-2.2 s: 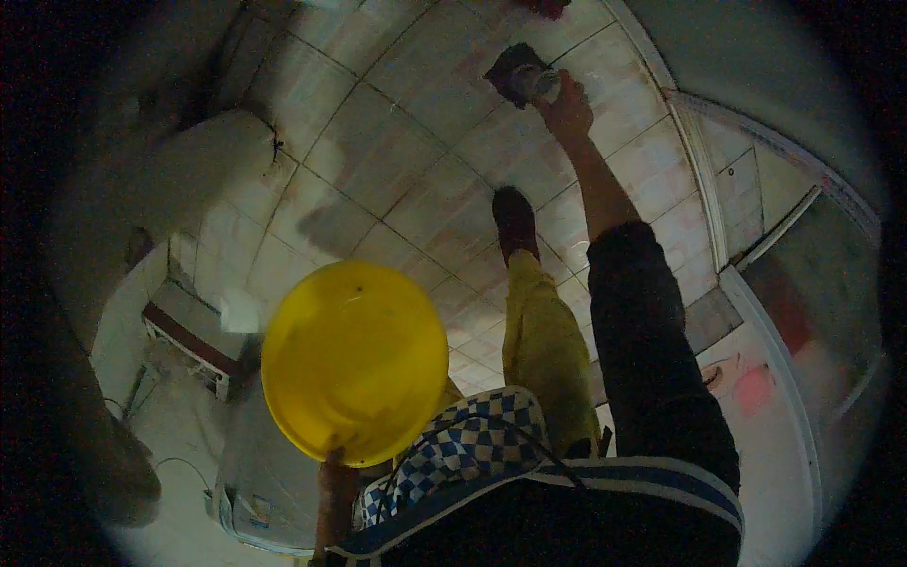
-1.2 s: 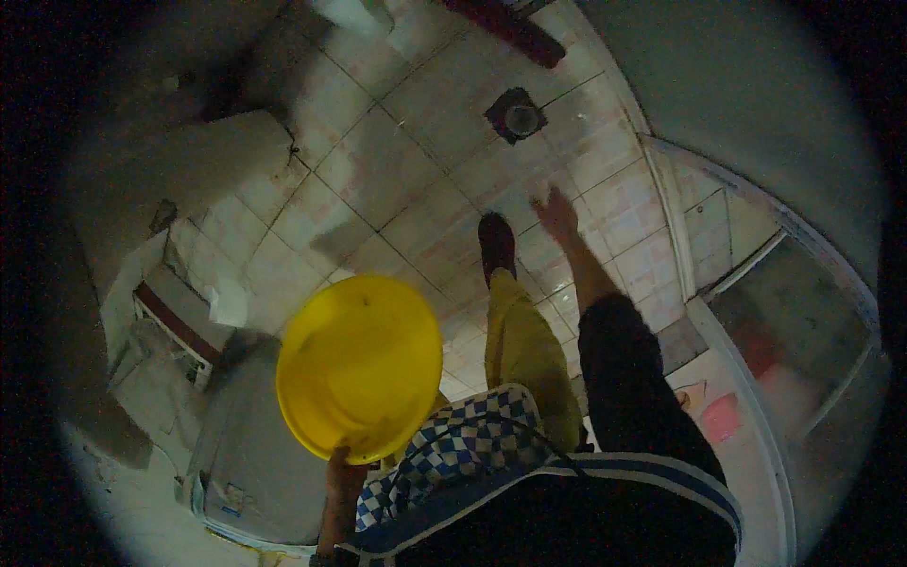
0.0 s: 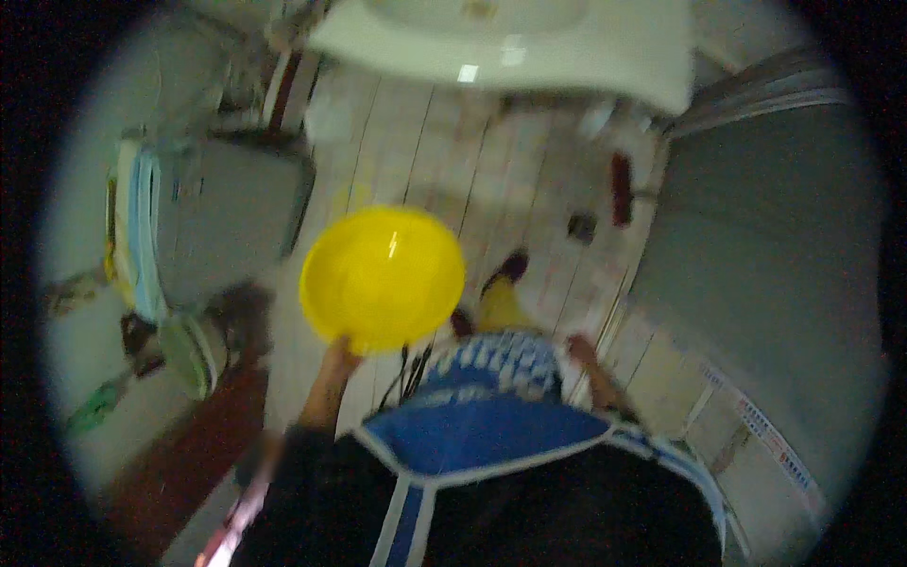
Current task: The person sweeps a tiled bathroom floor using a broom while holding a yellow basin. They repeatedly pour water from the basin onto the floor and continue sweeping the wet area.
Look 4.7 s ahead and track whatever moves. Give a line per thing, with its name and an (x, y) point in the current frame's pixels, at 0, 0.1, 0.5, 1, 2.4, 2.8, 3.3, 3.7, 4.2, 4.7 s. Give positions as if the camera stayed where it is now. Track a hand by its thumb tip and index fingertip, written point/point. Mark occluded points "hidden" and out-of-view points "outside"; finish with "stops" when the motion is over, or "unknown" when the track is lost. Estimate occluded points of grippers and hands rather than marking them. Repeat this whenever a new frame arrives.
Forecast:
yellow plastic basin: (383, 279) (372, 322) (258, 337) (304, 135) (438, 58) (423, 67) (402, 64) (386, 56) (363, 51) (371, 57)
left hand: (350, 339)/(354, 330) (342, 374)/(347, 363) (254, 414)/(254, 392) (196, 232)/(224, 223) (346, 118)/(367, 120) (332, 122)/(355, 126) (328, 133)/(343, 127) (333, 143)/(339, 133) (317, 111)/(323, 107) (318, 123)/(331, 121)
right hand: (565, 355)/(568, 346) (565, 367)/(570, 360) (582, 303)/(576, 308) outside outside outside (502, 31)/(492, 3) (444, 150)/(425, 148) (333, 84)/(328, 69) (456, 56)/(445, 49)

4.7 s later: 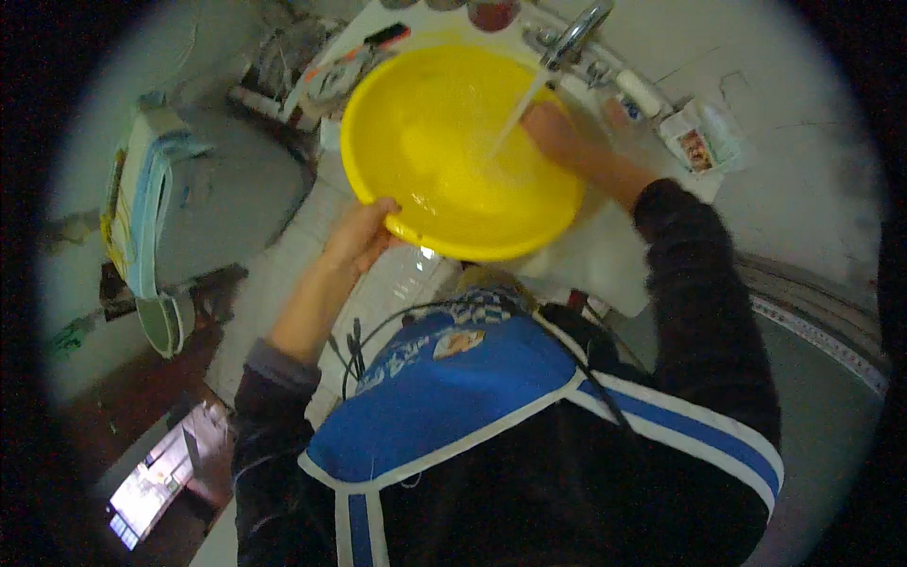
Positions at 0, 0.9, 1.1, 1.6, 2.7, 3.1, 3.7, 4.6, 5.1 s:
yellow plastic basin: (462, 152) (479, 164) (494, 161) (456, 159) (267, 334) (229, 366) (189, 342) (256, 412) (237, 430)
left hand: (399, 202)/(407, 189) (423, 216)/(432, 205) (432, 218)/(443, 205) (413, 224)/(423, 207) (287, 372)/(268, 344) (251, 392)/(240, 372) (218, 374)/(214, 355) (278, 451)/(278, 441) (254, 466)/(259, 456)
right hand: (528, 152)/(523, 137) (449, 200)/(439, 179) (466, 134)/(463, 117) (525, 30)/(525, 21) (327, 301)/(302, 277) (272, 287)/(254, 279) (197, 333)/(189, 323) (282, 409)/(285, 408) (253, 419)/(255, 415)

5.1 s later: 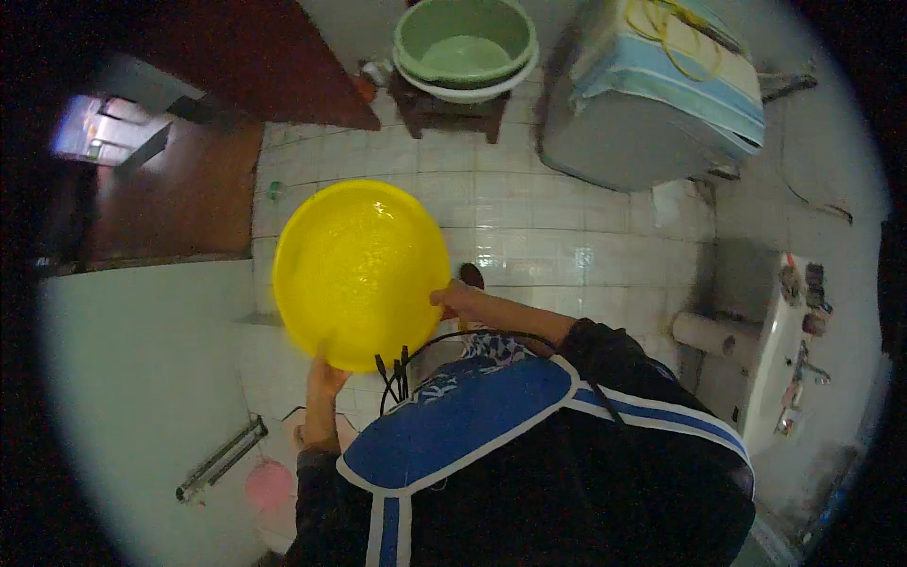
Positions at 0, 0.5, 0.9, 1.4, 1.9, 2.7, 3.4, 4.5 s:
yellow plastic basin: (361, 275) (354, 254) (328, 248) (446, 167) (463, 221) (569, 261) (587, 274) (478, 410)
red broom with metal handle: hidden hidden (645, 425) (645, 425) (645, 425) (645, 425) (645, 425) (646, 354)
left hand: (327, 344)/(342, 336) (313, 312)/(317, 301) (278, 273)/(281, 266) (411, 148)/(414, 156) (443, 193)/(443, 194) (544, 244)/(546, 244) (574, 269)/(566, 269) (466, 453)/(461, 438)
right hand: (434, 302)/(426, 294) (420, 284)/(415, 287) (370, 286)/(363, 287) (467, 203)/(461, 207) (452, 279)/(446, 282) (566, 305)/(556, 306) (661, 509)/(665, 509) (639, 445)/(632, 445)

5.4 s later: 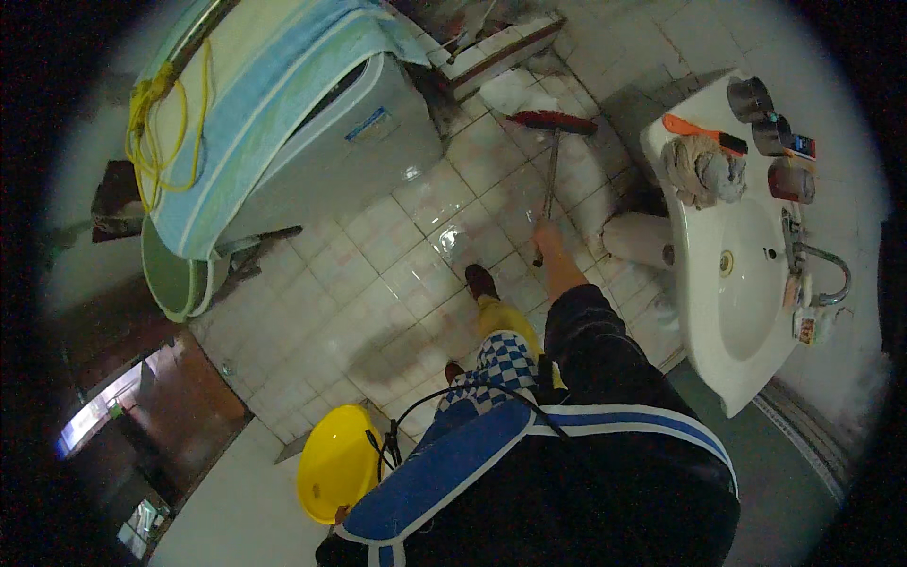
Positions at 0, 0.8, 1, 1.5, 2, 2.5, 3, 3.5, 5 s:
yellow plastic basin: (339, 462) (314, 416) (307, 424) (308, 402) (308, 404) (308, 393) (293, 396) (304, 388) (269, 398)
red broom with metal handle: (553, 149) (543, 142) (546, 128) (588, 193) (462, 147) (525, 217) (457, 147) (511, 223) (491, 162)
left hand: (341, 486)/(346, 481) (314, 468)/(320, 462) (310, 477)/(322, 472) (305, 460)/(314, 452) (306, 464)/(316, 459) (308, 451)/(314, 444) (291, 461)/(295, 450) (295, 446)/(302, 438) (264, 446)/(271, 439)
right hand: (533, 231)/(535, 235) (509, 186)/(503, 199) (475, 177)/(484, 180) (556, 251)/(545, 267) (483, 240)/(486, 233) (579, 316)/(591, 319) (464, 243)/(469, 241) (586, 321)/(595, 314) (511, 268)/(515, 266)

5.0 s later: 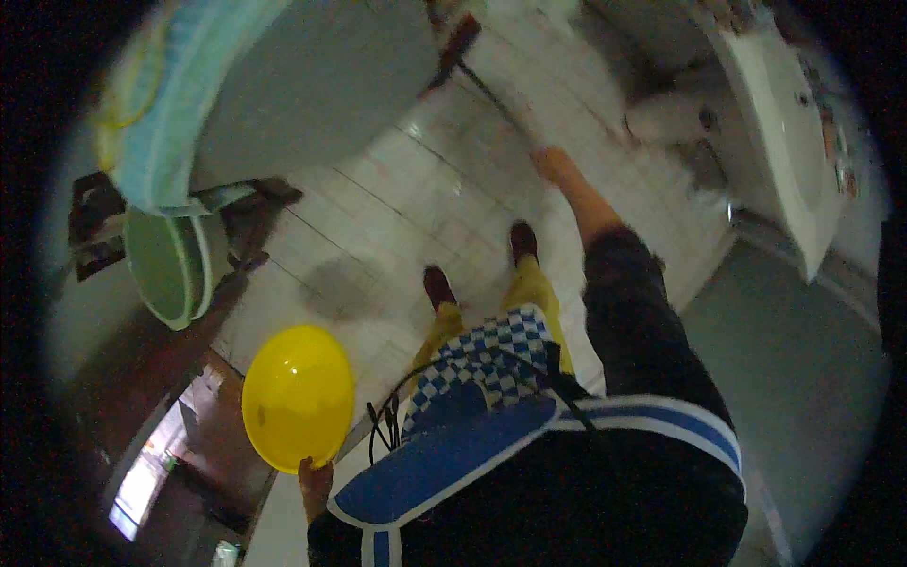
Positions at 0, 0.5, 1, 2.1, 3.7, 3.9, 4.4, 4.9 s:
yellow plastic basin: (298, 398) (315, 412) (326, 423) (395, 414) (404, 412) (421, 414) (422, 397) (409, 399)
red broom with metal handle: (475, 78) (588, 203) (391, 195) (324, 179) (289, 217) (304, 217) (310, 178) (309, 197)
left hand: (305, 457)/(311, 446) (322, 459)/(326, 452) (342, 480)/(338, 465) (419, 458)/(424, 446) (427, 447)/(427, 435) (453, 443)/(451, 434) (442, 439)/(450, 428) (427, 442)/(433, 431)
right hand: (535, 164)/(538, 161) (640, 304)/(648, 313) (498, 241)/(505, 232) (422, 170)/(428, 161) (302, 213)/(305, 223) (320, 222)/(329, 235) (328, 199)/(338, 205) (345, 223)/(352, 237)

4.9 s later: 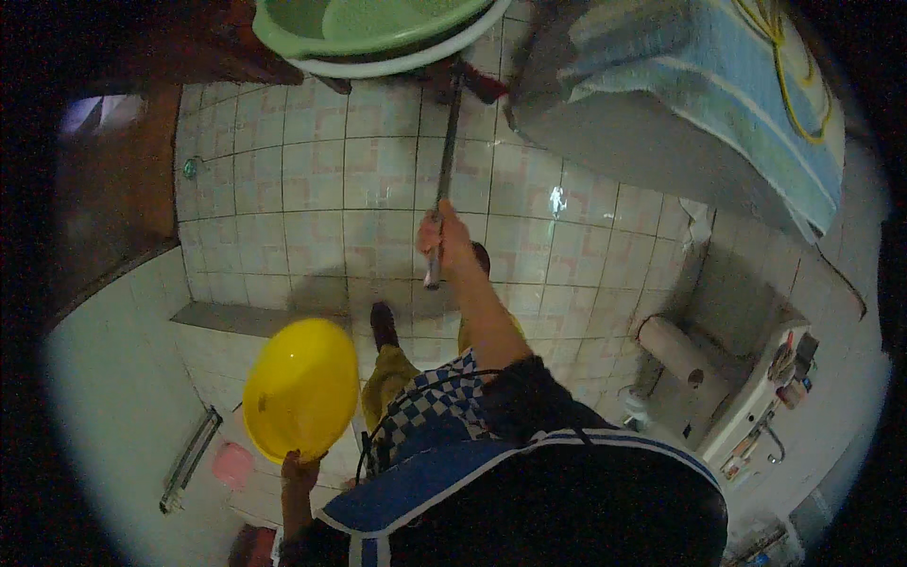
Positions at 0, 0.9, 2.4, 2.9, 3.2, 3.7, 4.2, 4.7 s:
yellow plastic basin: (300, 390) (298, 427) (313, 419) (306, 403) (290, 421) (264, 418) (271, 413) (300, 394)
red broom with metal handle: (452, 130) (377, 179) (380, 128) (349, 181) (364, 205) (500, 304) (505, 244) (615, 329)
left hand: (294, 450)/(303, 439) (300, 466)/(305, 455) (315, 469)/(316, 461) (303, 459)/(310, 448) (286, 472)/(292, 462) (264, 460)/(271, 453) (261, 467)/(268, 459) (267, 453)/(274, 439)
right hand: (449, 198)/(438, 219) (391, 205)/(388, 221) (393, 148)/(399, 166) (354, 233)/(348, 254) (387, 294)/(387, 311) (531, 390)/(531, 408) (524, 326)/(520, 328) (592, 408)/(582, 408)

